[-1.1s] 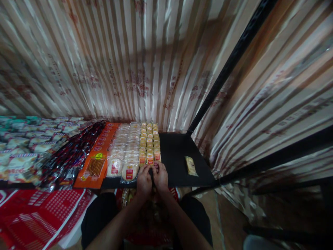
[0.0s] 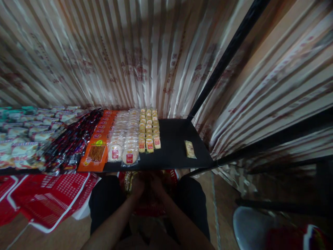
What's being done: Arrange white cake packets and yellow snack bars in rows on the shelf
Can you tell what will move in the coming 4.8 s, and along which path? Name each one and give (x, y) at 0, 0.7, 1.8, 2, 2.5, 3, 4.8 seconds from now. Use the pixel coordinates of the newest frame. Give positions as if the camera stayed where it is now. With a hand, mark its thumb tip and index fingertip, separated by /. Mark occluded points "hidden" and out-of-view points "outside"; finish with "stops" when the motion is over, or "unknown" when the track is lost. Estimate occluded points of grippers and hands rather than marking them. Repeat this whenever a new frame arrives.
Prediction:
yellow snack bar with red label: hidden hidden (154, 179) (158, 166) (162, 149) (158, 144) (157, 144)

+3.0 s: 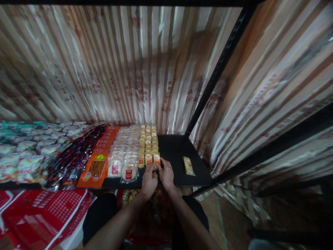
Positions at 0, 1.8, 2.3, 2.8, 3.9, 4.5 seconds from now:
yellow snack bar with red label: hidden hidden hidden (141, 203) (143, 168) (141, 166)

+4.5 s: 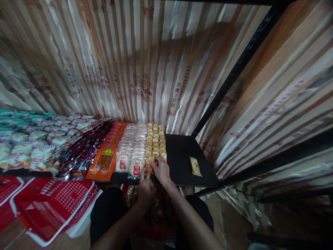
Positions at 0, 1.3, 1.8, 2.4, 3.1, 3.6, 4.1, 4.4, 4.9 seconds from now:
yellow snack bar with red label: hidden hidden hidden hidden hidden (159, 205) (161, 182) (159, 169) (156, 166)
left hand: (150, 181)/(151, 170) (150, 181)/(151, 169) (151, 195)/(154, 192) (160, 197)/(161, 193) (158, 197)/(158, 192) (157, 211)/(157, 205) (154, 190)/(157, 183) (153, 178)/(155, 170) (152, 176)/(153, 167)
right hand: (151, 161)/(152, 157) (160, 169)/(164, 160) (162, 192)/(160, 187) (161, 197)/(160, 192) (159, 201)/(159, 196) (162, 210)/(163, 207) (164, 186)/(165, 183) (162, 171)/(162, 167) (161, 171)/(160, 166)

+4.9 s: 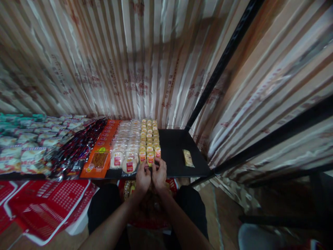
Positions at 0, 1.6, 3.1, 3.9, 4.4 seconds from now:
round white cake packet: hidden hidden (119, 180) (115, 185) (115, 167)
left hand: (146, 170)/(147, 161) (148, 193)/(154, 186) (110, 187)/(112, 186) (107, 185)/(110, 176) (109, 167)/(109, 158)
right hand: (155, 164)/(154, 160) (151, 189)/(146, 188) (121, 187)/(124, 187) (118, 188)/(124, 176) (120, 170)/(122, 164)

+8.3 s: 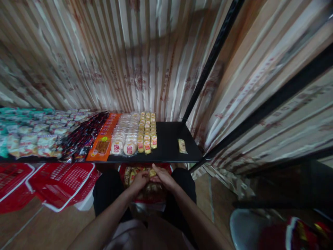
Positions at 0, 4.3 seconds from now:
yellow snack bar with red label: (153, 174) (158, 118)
right hand: (152, 165)/(150, 173) (166, 138)/(163, 136)

